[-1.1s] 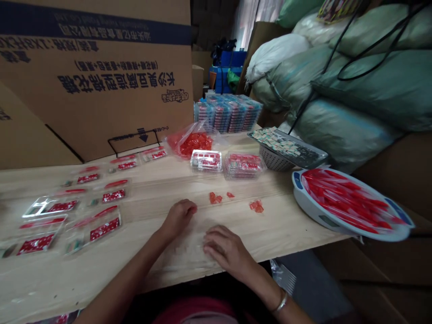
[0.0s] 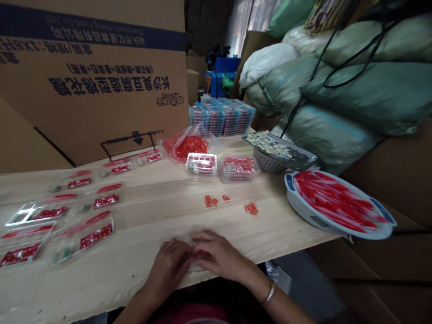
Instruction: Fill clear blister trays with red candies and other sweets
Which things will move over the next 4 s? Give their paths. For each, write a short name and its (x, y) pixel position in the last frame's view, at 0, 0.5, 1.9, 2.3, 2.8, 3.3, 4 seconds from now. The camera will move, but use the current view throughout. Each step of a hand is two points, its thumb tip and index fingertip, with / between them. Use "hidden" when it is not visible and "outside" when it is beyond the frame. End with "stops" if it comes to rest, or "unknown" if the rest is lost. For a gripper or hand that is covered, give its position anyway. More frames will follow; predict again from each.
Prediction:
clear blister tray: (190, 253) (192, 253) (180, 257) stops
red square candy: (225, 198) (225, 209) (190, 251) (184, 255) (181, 254) stops
left hand: (191, 255)/(194, 257) (198, 256)/(201, 246) (179, 257)/(182, 254) (178, 262)/(183, 259) (176, 260)/(182, 256) (183, 259)/(188, 254) (177, 255)/(184, 256)
right hand: (199, 252)/(197, 252) (225, 213)/(224, 213) (192, 251)/(191, 253) (191, 259)/(184, 261) (186, 259)/(182, 257) (187, 257)/(183, 262) (185, 255)/(184, 256)

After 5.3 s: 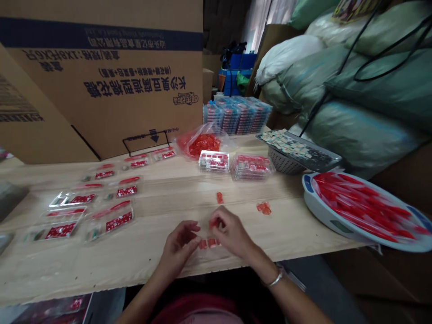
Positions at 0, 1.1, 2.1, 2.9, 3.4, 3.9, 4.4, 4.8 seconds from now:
clear blister tray: (201, 239) (202, 237) (202, 240) (202, 240) (202, 240) (201, 238) (205, 253) (172, 239)
blister tray of sweets with red spoon: (112, 221) (112, 221) (112, 221) (112, 221) (112, 221) (142, 218) (167, 219) (167, 219)
red square candy: (219, 241) (219, 241) (219, 241) (219, 241) (219, 241) (219, 241) (224, 260) (190, 240)
red square candy: (211, 243) (211, 243) (211, 243) (211, 243) (213, 248) (214, 253) (215, 259) (181, 241)
red square candy: (203, 244) (203, 244) (203, 244) (203, 244) (204, 249) (205, 253) (206, 258) (170, 241)
red square candy: (212, 222) (192, 245) hidden (192, 248) (194, 251) (195, 254) (197, 257) (160, 241)
red square candy: (220, 200) (225, 208) (205, 237) (186, 279) (180, 264) hidden hidden hidden
left hand: (199, 239)/(198, 229) (197, 239)/(198, 233) (205, 236)/(205, 237) (187, 276)/(192, 278) (179, 261)/(176, 259) (159, 234)/(161, 220) (187, 287)/(197, 268) (152, 249)/(157, 241)
right hand: (217, 226)/(214, 225) (224, 213)/(224, 210) (210, 237)/(207, 242) (194, 282)/(191, 287) (184, 265)/(184, 268) (181, 252)/(183, 255) (229, 277)/(217, 254) (196, 246)/(187, 240)

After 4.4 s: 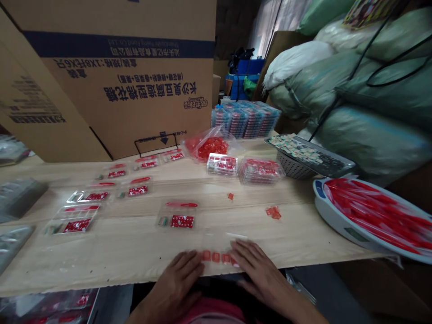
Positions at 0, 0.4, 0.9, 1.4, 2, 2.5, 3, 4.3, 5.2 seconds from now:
clear blister tray: (215, 253) (183, 237) (176, 206) (218, 156) (218, 159) (222, 157) stops
blister tray of sweets with red spoon: (178, 217) (178, 217) (177, 215) (218, 162) (218, 164) hidden hidden hidden hidden
blister tray of sweets with red spoon: (135, 188) (135, 188) (135, 188) (135, 188) (134, 187) (205, 231) (224, 203) stops
clear blister tray: hidden hidden hidden hidden hidden hidden outside (206, 244) (224, 245)
red square candy: (234, 260) (202, 238) (188, 206) hidden hidden hidden hidden hidden hidden
red square candy: (225, 258) (193, 238) (181, 206) hidden hidden hidden hidden hidden hidden
red square candy: (216, 257) (183, 238) (173, 206) hidden hidden hidden hidden hidden hidden
red square candy: (207, 256) (173, 238) (165, 205) hidden hidden hidden hidden hidden hidden
left hand: (196, 285)/(207, 267) (164, 245)/(169, 237) (166, 204)/(164, 201) (165, 204)/(164, 201) (149, 202)/(144, 192) (225, 268)/(216, 234) (23, 265)/(18, 266) (209, 257)/(205, 251) (214, 149)/(212, 149)
right hand: (239, 278)/(227, 254) (207, 245)/(198, 238) (183, 224)/(183, 203) (222, 174)/(220, 154) (227, 175)/(220, 156) (234, 203)/(227, 204) (238, 216)/(230, 208) (244, 230)/(240, 231) (270, 225)/(267, 220)

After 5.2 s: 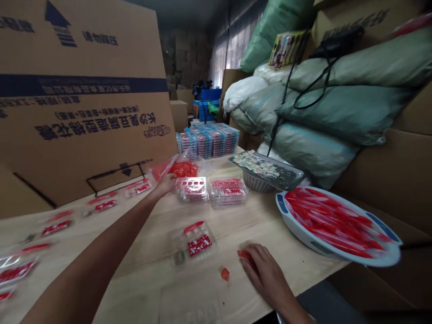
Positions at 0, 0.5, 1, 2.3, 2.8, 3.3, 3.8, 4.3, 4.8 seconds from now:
clear blister tray: (197, 304) hidden hidden (203, 299) (189, 321) outside (197, 314) (196, 308) (193, 312)
red square candy: (225, 274) (225, 274) (225, 274) (213, 310) stops
red square candy: (242, 254) (242, 248) (203, 312) stops
red square candy: hidden hidden hidden (265, 265) (265, 265) (265, 265) (225, 293) (192, 314) (192, 314)
left hand: (181, 178)/(179, 178) (186, 176)/(182, 162) unknown
right hand: (245, 261)/(241, 254) (249, 256)/(242, 247) (257, 252)/(249, 247) (222, 301)/(216, 305) (202, 307)/(202, 317) outside (229, 297)/(221, 293) (217, 280)/(214, 285) (213, 318)/(211, 315)

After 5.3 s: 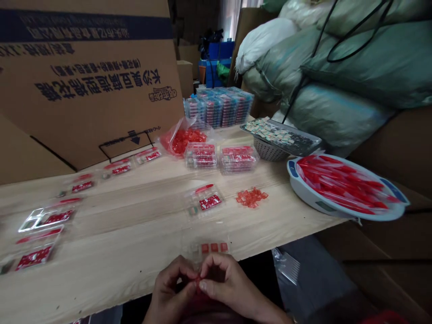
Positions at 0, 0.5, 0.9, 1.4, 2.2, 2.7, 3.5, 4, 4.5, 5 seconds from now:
blister tray of sweets with red spoon: (205, 200) (205, 200) (205, 200) (205, 200) (205, 200) (205, 200) (205, 200) (204, 207) (199, 220) (199, 216)
clear blister tray: (207, 245) (206, 242) (207, 241) (207, 243) (207, 243) (207, 243) (202, 244) (211, 261) (203, 219) (195, 208)
red square candy: (205, 248) (205, 248) (205, 248) (205, 248) (205, 248) (205, 248) (211, 257) (215, 263) hidden hidden
red square candy: (198, 280) (195, 247) (197, 247) (197, 247) (197, 247) (197, 247) (202, 260) (205, 269) hidden hidden
red square candy: hidden hidden (244, 201) (222, 239) (203, 274) (195, 265) (185, 252) (194, 274) hidden hidden
left hand: (198, 276)/(194, 280) (192, 256)/(196, 246) (192, 249)/(198, 244) (219, 244)/(223, 242) (199, 278)/(208, 273) (185, 281)/(195, 278) (179, 262)/(186, 252) (185, 229)/(191, 219) (177, 237)/(183, 228) (180, 209)/(178, 201)
right hand: (200, 283)/(201, 279) (224, 217)/(221, 221) (248, 208)/(243, 208) (222, 235)/(224, 235) (206, 283)/(206, 275) (191, 288)/(194, 281) (193, 259)/(188, 256) (230, 264)/(214, 257) (213, 227)/(206, 207) (206, 199)/(203, 195)

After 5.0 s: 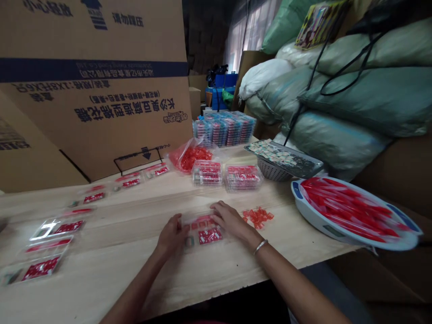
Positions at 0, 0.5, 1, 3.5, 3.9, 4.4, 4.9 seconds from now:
blister tray of sweets with red spoon: (205, 235) (201, 215) (206, 176) hidden hidden hidden hidden
clear blister tray: (201, 226) (199, 207) (204, 170) (208, 170) stops
stack of empty clear trays: hidden hidden hidden hidden (184, 283) (212, 285) (211, 285)
left hand: (187, 227)/(184, 218) (177, 223)/(175, 214) (181, 225)/(180, 218) unknown
right hand: (213, 217)/(210, 212) (206, 223)/(199, 201) (207, 183)/(207, 167) (149, 307)/(144, 284) (207, 275)/(202, 264) (217, 322)/(215, 284) (221, 312)/(215, 291)

